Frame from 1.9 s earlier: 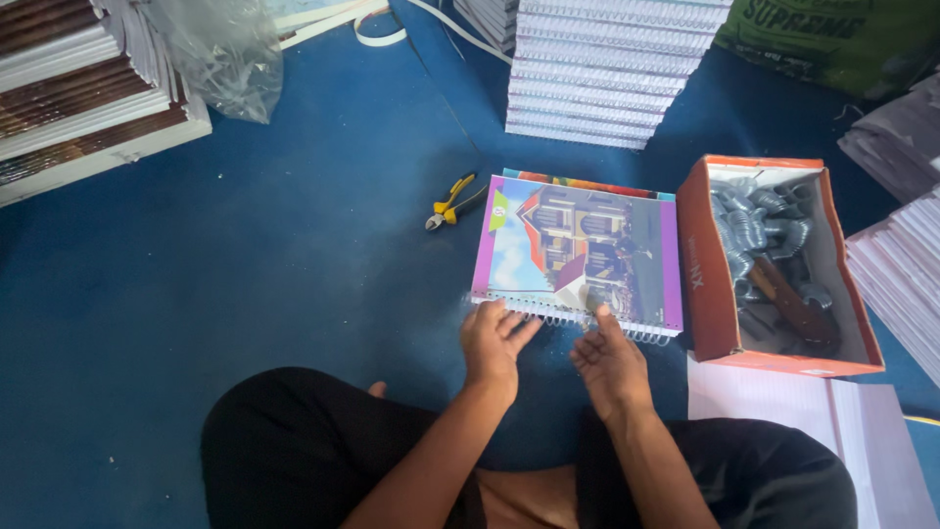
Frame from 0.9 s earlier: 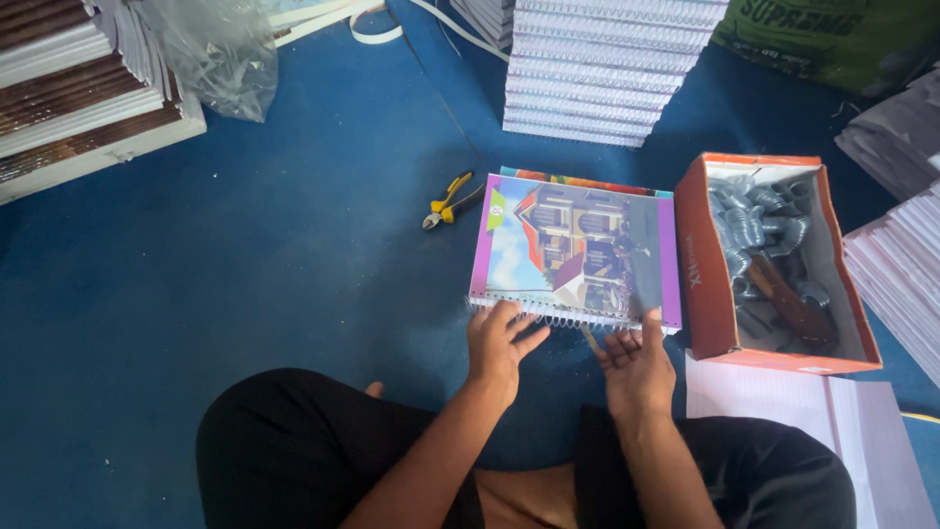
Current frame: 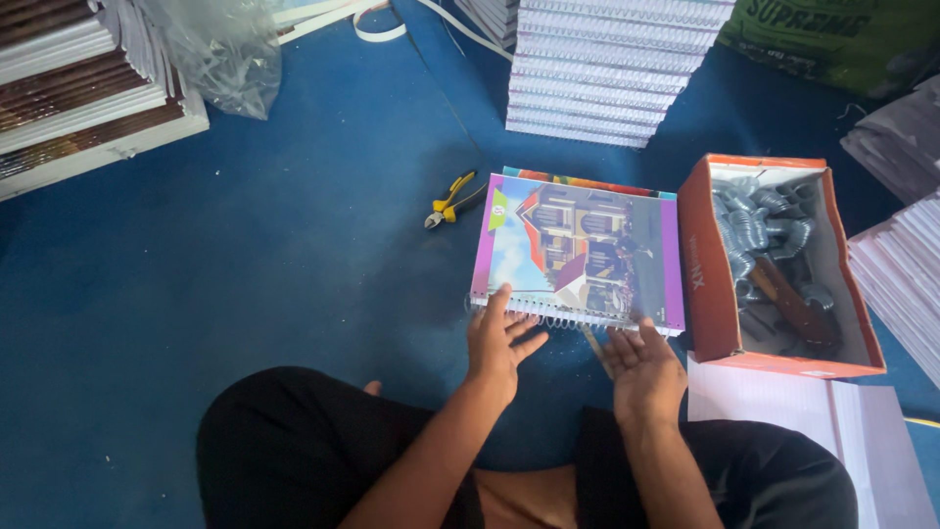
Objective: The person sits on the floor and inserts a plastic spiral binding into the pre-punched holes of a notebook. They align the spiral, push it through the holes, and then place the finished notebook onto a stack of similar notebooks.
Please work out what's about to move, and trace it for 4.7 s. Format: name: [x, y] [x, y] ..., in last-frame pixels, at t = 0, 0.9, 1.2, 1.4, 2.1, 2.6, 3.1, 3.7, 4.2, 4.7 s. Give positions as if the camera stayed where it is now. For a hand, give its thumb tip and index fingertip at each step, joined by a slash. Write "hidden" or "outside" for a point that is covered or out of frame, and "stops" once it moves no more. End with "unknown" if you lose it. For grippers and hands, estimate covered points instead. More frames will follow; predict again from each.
left hand: [504, 290]/[512, 300] [528, 298]/[537, 303] [515, 289]/[519, 303] [508, 290]/[518, 311] [546, 315]/[547, 306] [522, 299]/[524, 293] [510, 292]/[516, 296] [513, 291]/[517, 305] [540, 301]/[538, 305] [524, 301]/[527, 298]
right hand: [652, 326]/[634, 321] [597, 318]/[591, 316] [600, 319]/[593, 313] [591, 316]/[586, 321] [609, 309]/[588, 330] [620, 316]/[601, 325] [645, 315]/[623, 321] [673, 322]/[638, 319] [651, 321]/[628, 318] [640, 321]/[621, 318]

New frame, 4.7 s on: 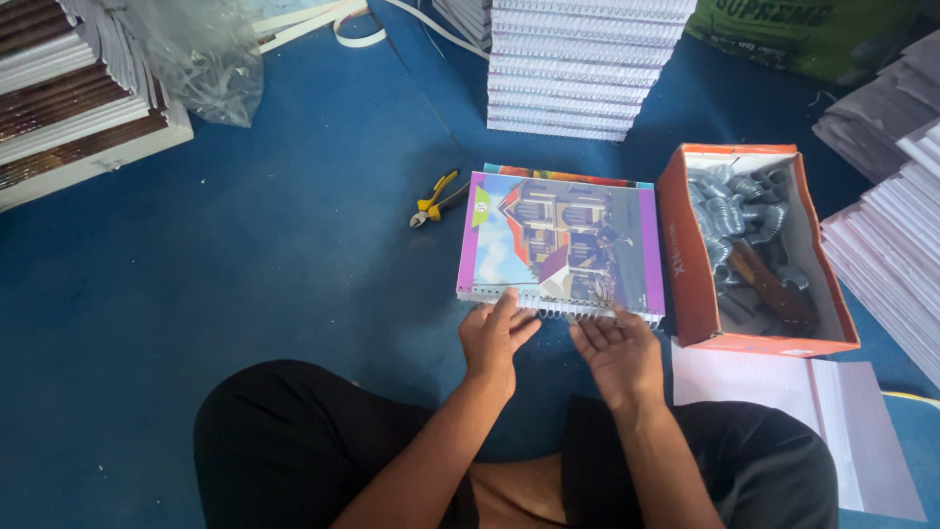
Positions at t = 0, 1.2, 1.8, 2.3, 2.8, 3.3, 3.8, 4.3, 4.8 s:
purple spiral notebook with house cover: [561, 247] [581, 239] [595, 282] [564, 294] [572, 293] [548, 288] stops
left hand: [511, 294]/[514, 292] [482, 271]/[482, 238] [482, 250]/[471, 221] [484, 280]/[467, 241] [496, 272]/[474, 222] [659, 294]/[675, 268] [661, 289]/[670, 263] [681, 291]/[678, 276] [672, 287]/[678, 270]
right hand: [623, 309]/[606, 308] [678, 301]/[692, 276] [711, 288]/[740, 261] [642, 303]/[658, 278] [655, 297]/[679, 256] [664, 299]/[682, 255] [687, 296]/[682, 281] [690, 295]/[686, 285] [685, 294]/[674, 288]

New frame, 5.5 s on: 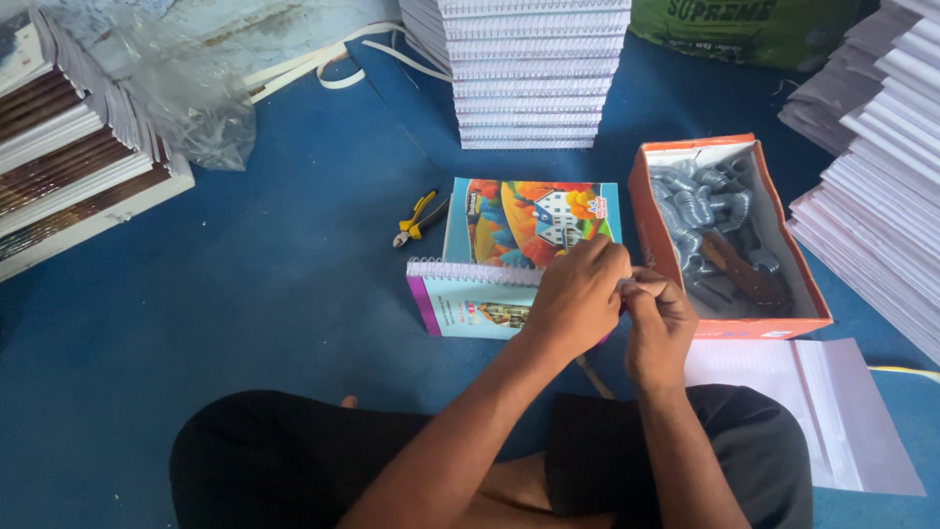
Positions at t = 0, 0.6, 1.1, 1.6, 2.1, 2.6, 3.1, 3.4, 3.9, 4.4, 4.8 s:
purple spiral notebook with house cover: [511, 301] [512, 311] [514, 302] [516, 303] [514, 297] [529, 303] [528, 309] [526, 297] [540, 297] [553, 323] [519, 328]
left hand: [617, 284]/[616, 275] [626, 285]/[626, 280] [626, 288]/[633, 251] [629, 293]/[628, 268] [606, 298]/[618, 264] [513, 279]/[531, 266] [514, 298]/[516, 270] [516, 275]/[511, 255] [540, 272]/[519, 265] [511, 277]/[527, 260] [474, 314]/[502, 304]
right hand: [631, 287]/[628, 294] [651, 277]/[635, 277] [655, 269]/[645, 273] [657, 280]/[651, 282] [625, 291]/[634, 259] [598, 313]/[606, 281] [615, 305]/[634, 287] [628, 302]/[608, 301] [582, 311]/[547, 296] [564, 334]/[526, 324] [550, 334]/[528, 334]

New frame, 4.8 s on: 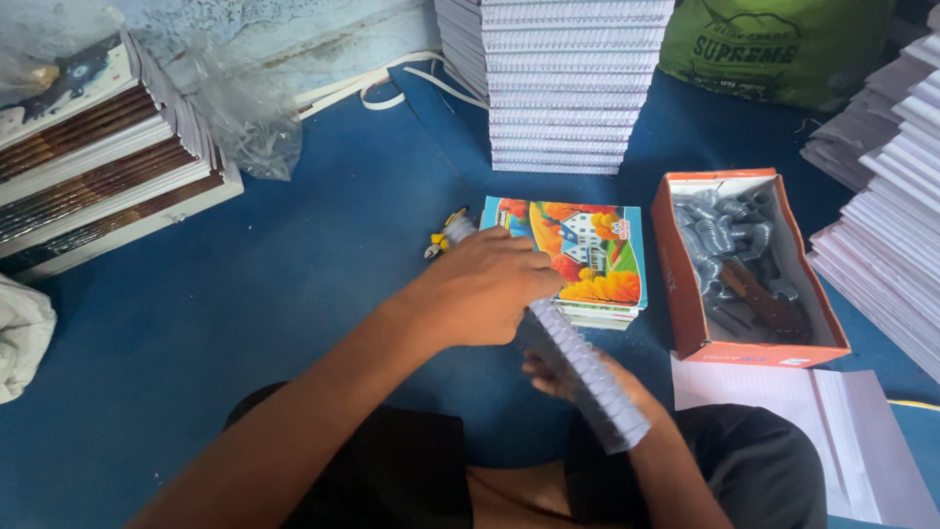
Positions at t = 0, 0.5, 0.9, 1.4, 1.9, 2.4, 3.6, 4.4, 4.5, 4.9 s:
purple spiral notebook with house cover: [546, 331] [539, 300] [553, 314] [546, 306] [546, 301] [537, 297] stops
left hand: [511, 310]/[538, 301] [513, 290]/[521, 272] [534, 301]/[539, 281] [473, 293]/[456, 253] [476, 290]/[460, 266] [469, 296]/[429, 249] [635, 291]/[624, 268] [640, 293]/[652, 265] [638, 291]/[649, 266] [648, 297]/[652, 275]
right hand: [574, 341]/[552, 341] [614, 330]/[646, 286] [628, 316]/[646, 282] [625, 311]/[634, 288] [612, 302]/[632, 279] [605, 300]/[617, 277] [608, 310]/[619, 282] [659, 291]/[650, 287] stops

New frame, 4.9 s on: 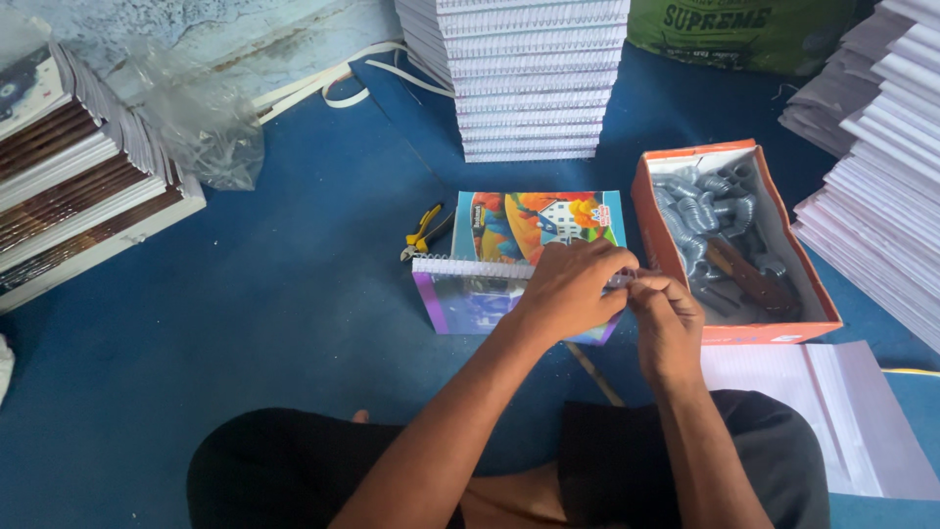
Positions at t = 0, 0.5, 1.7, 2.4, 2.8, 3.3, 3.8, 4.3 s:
purple spiral notebook with house cover: [511, 297] [510, 294] [511, 299] [513, 301] [532, 308] [532, 307] [535, 304] [555, 234]
left hand: [626, 292]/[629, 268] [620, 287]/[627, 267] [624, 285]/[632, 258] [607, 303]/[604, 251] [443, 306]/[439, 279] [455, 301]/[449, 282] [460, 307]/[448, 284] [463, 236]/[447, 207]
right hand: [642, 287]/[634, 284] [636, 288]/[629, 290] [650, 270]/[640, 274] [631, 291]/[619, 270] [610, 307]/[613, 287] [605, 311]/[618, 287] [599, 315]/[613, 288] [629, 240]/[639, 207]

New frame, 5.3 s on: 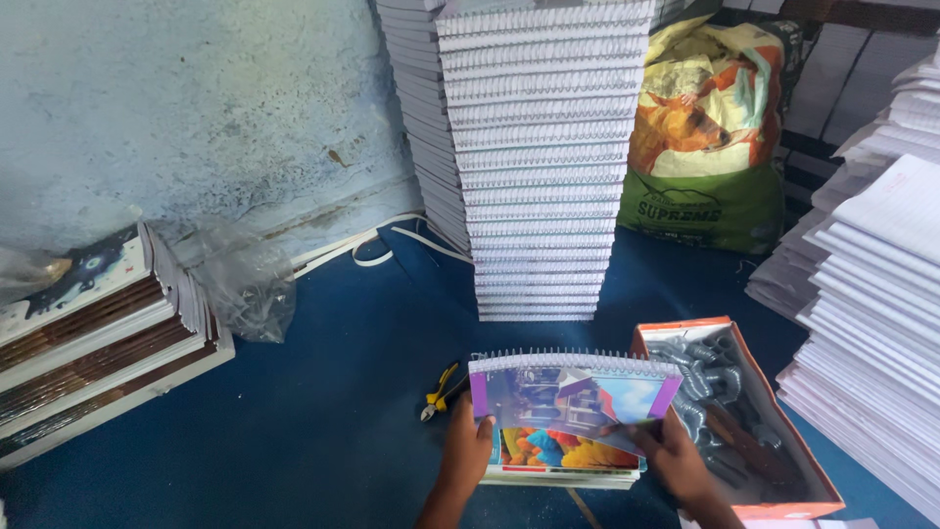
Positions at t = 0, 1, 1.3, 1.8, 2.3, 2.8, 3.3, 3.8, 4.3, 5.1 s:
purple spiral notebook with house cover: [570, 397] [576, 392] [577, 306] [572, 115] outside outside outside stops
left hand: [493, 417]/[485, 389] [492, 432]/[483, 417] [486, 369]/[482, 354] [464, 213]/[460, 201] [446, 71]/[449, 74] outside/[440, 12] outside/[436, 4] outside/[432, 10] outside/[427, 13] [459, 253]/[447, 217]
right hand: [631, 434]/[632, 405] [647, 449]/[647, 422] [666, 381]/[655, 367] [683, 208]/[671, 206] [708, 51]/[697, 67] outside outside outside/[652, 1] outside/[636, 21] [628, 223]/[618, 248]

